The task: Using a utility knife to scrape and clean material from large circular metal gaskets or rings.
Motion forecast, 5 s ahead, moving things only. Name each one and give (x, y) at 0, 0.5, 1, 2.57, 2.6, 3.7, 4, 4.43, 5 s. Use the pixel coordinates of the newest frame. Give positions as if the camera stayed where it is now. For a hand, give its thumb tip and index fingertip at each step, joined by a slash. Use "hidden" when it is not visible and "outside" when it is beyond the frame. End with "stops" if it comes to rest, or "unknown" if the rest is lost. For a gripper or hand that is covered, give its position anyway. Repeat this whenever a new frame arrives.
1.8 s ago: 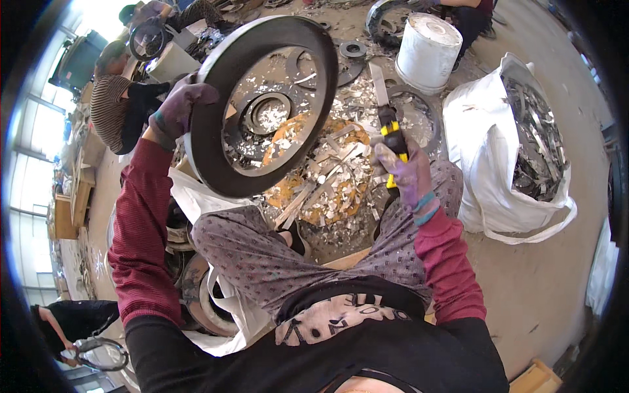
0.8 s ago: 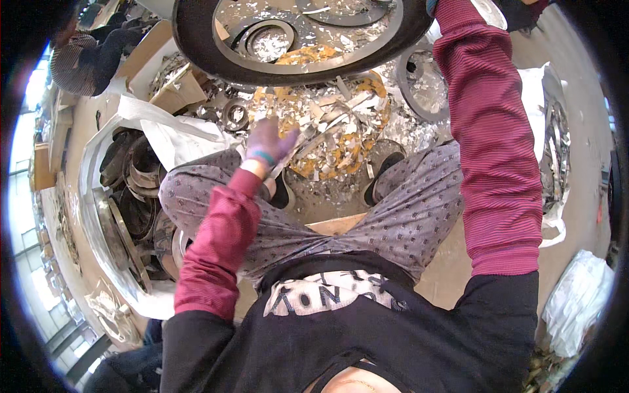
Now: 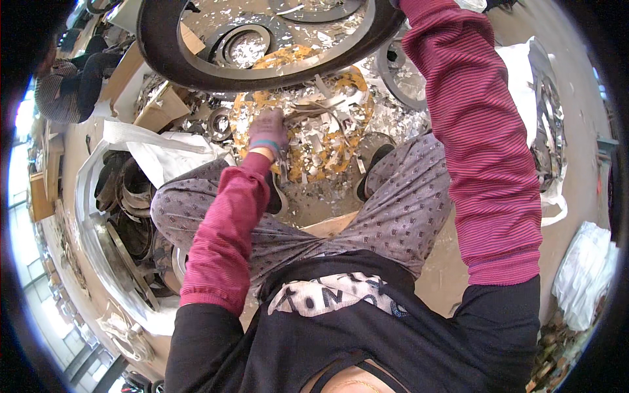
large dark metal ring: (273, 25) (266, 20) (257, 6) (277, 10) (278, 10) (274, 14) stops
bunch of long gray scrap strips: (299, 111) (268, 57) (167, 98) hidden hidden hidden hidden hidden hidden
left hand: (281, 126)/(276, 120) (251, 82)/(242, 72) (159, 99)/(159, 88) (270, 117)/(273, 109) (268, 117)/(271, 108) (308, 124)/(306, 105) (304, 121)/(304, 113) (313, 115)/(309, 105) (324, 128)/(312, 106)

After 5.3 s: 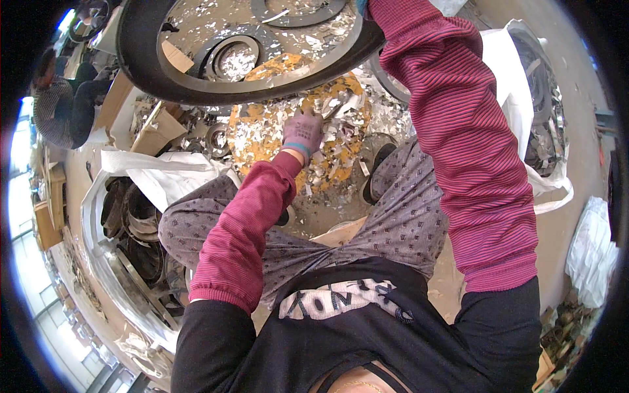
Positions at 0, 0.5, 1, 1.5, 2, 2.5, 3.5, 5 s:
large dark metal ring: (253, 31) (252, 32) (240, 34) (243, 22) (235, 32) (238, 46) (248, 72) (265, 60)
bunch of short gray scrap strips: (326, 116) (326, 116) (278, 112) (137, 111) hidden hidden hidden hidden
left hand: (320, 133)/(314, 122) (308, 131)/(309, 124) (271, 120)/(277, 111) (115, 125)/(117, 110) (112, 88)/(105, 75) (147, 49)/(147, 31) (143, 44)/(160, 10) outside
right hand: outside outside outside outside outside outside (375, 3)/outside outside

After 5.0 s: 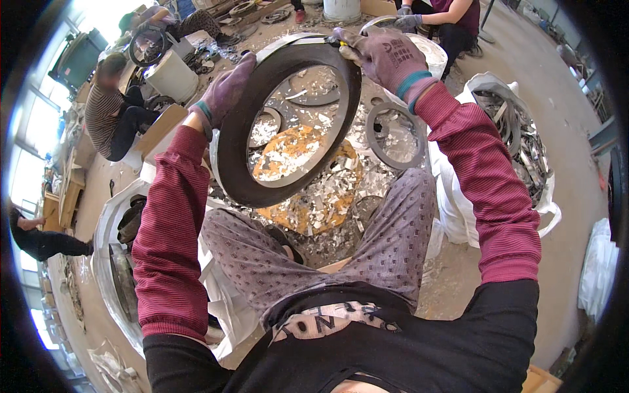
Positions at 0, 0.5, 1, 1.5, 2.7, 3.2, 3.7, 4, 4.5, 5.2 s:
large dark metal ring: (288, 120) (291, 121) (291, 122) (292, 122) (290, 121) (281, 127) (278, 132) (270, 133) stops
yellow and black utility knife: (346, 47) (373, 50) (386, 61) (393, 80) (367, 156) (343, 178) (333, 207) (327, 214) (319, 225) (294, 242)
long gray lining strip: hidden hidden (327, 43) (334, 60) (329, 68) (324, 68) hidden hidden hidden hidden
left hand: (245, 66)/(255, 62) (249, 80)/(259, 63) (250, 77)/(259, 62) (251, 84)/(263, 63) (229, 98)/(235, 74) (217, 93)/(220, 77) (212, 97)/(218, 78) (205, 93)/(213, 81) (201, 93)/(211, 84) (221, 108)/(225, 86)
right hand: (363, 56)/(356, 43) (382, 51)/(380, 40) (393, 66)/(386, 52) (396, 87)/(394, 74) (362, 159)/(367, 155) (345, 182)/(348, 180) (327, 198)/(328, 202) (321, 205)/(322, 213) (312, 217)/(313, 227) (286, 231)/(286, 250)

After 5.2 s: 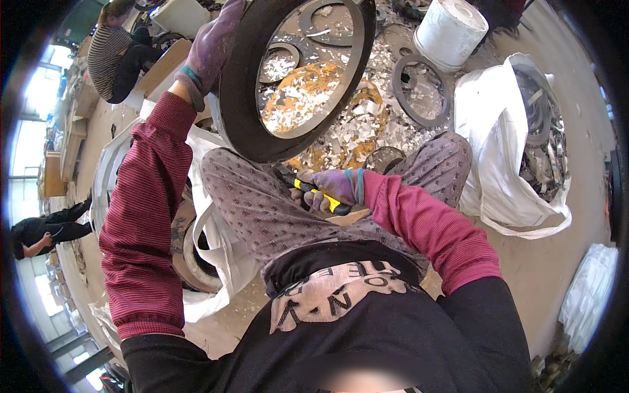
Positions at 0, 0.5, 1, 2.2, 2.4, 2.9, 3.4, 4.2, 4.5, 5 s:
large dark metal ring: (295, 65) (297, 64) (292, 69) (304, 63) (306, 62) (307, 62) (302, 63) (302, 59) (300, 59) (309, 60)
yellow and black utility knife: (307, 188) (297, 197) (307, 203) (305, 179) (306, 177) (311, 169) (313, 153) (369, 27) (372, 16) (413, 56)
long gray lining strip: hidden hidden hidden hidden hidden (354, 2) outside outside outside (344, 8)
left hand: (236, 29)/(242, 5) (231, 24)/(238, 2) (225, 35)/(233, 15) (247, 29)/(254, 8) (248, 29)/(255, 4) (246, 26)/(255, 7) (241, 35)/(242, 13) (241, 10)/(268, 17) (252, 15)/(267, 14) (254, 12)/(271, 11)
right hand: (299, 174)/(297, 196) (284, 177)/(274, 198) (279, 183)/(279, 187) (273, 183)/(274, 188) (274, 181)/(271, 186) (267, 156)/(268, 170) (273, 136)/(267, 153) outside outside (390, 22)/(378, 34)

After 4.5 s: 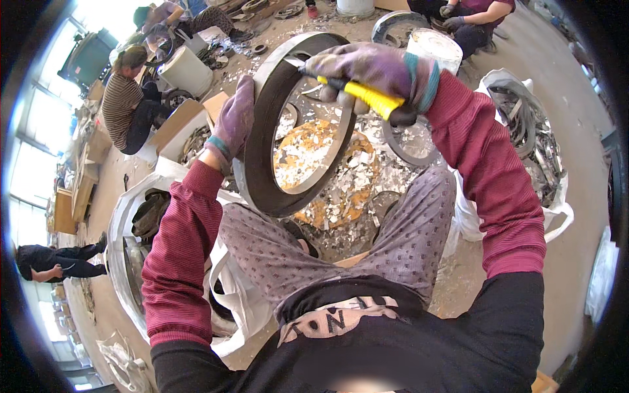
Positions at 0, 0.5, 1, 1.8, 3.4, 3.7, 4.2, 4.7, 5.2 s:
large dark metal ring: (295, 124) (302, 124) (302, 125) (300, 124) (293, 126) (296, 124) (285, 128) (316, 109) (298, 113)
yellow and black utility knife: (344, 85) (383, 111) (323, 79) (312, 101) (377, 133) (360, 163) (360, 167) (367, 145) (347, 142)
long gray lining strip: (307, 56) (321, 82) (299, 79) (286, 98) (354, 139) (343, 170) (344, 186) stops
left hand: (252, 87)/(264, 84) (253, 85)/(267, 82) (256, 80)/(267, 75) (253, 92)/(257, 73) (259, 90)/(267, 72) (267, 91)/(280, 63) (253, 87)/(258, 69) (278, 58)/(292, 50) (254, 68)/(263, 74)
right hand: (319, 68)/(309, 71) (359, 87)/(354, 96) (299, 84)/(311, 63) (286, 112)/(300, 89) (364, 129)/(368, 123) (350, 163)/(354, 156) (353, 170)/(357, 165) (359, 141)/(366, 138) (337, 141)/(336, 138)

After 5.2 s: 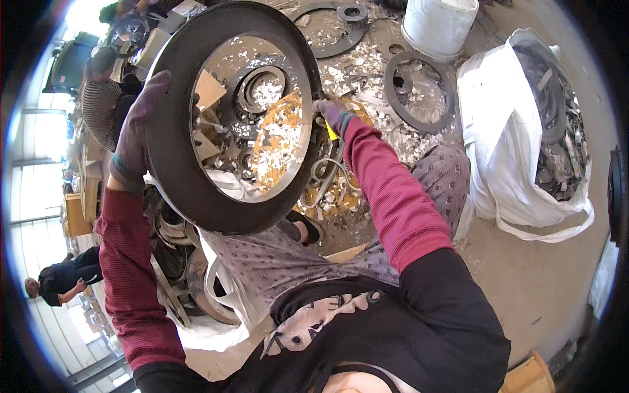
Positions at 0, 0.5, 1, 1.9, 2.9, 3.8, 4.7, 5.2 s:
large dark metal ring: (234, 118) (224, 134) (218, 144) (117, 215) (140, 200) (200, 155) (204, 155) (206, 153)
yellow and black utility knife: (325, 113) (336, 153) (338, 164) (352, 174) (313, 176) (238, 177) (235, 170) (237, 179)
long gray lining strip: (324, 169) (320, 164) (332, 145) (262, 238) stops
left hand: (159, 89)/(181, 84) (134, 120)/(154, 91) (131, 134)/(152, 115) (75, 267)/(79, 247) (110, 208)/(102, 191) (158, 123)/(158, 86) (175, 119)/(158, 89) (173, 112)/(158, 84)
right hand: (312, 114)/(311, 111) (323, 145)/(320, 137) (329, 165)/(327, 155) (339, 155)/(339, 150) (312, 178)/(306, 154) (243, 204)/(227, 144) (222, 196)/(225, 147) (230, 198)/(228, 152)

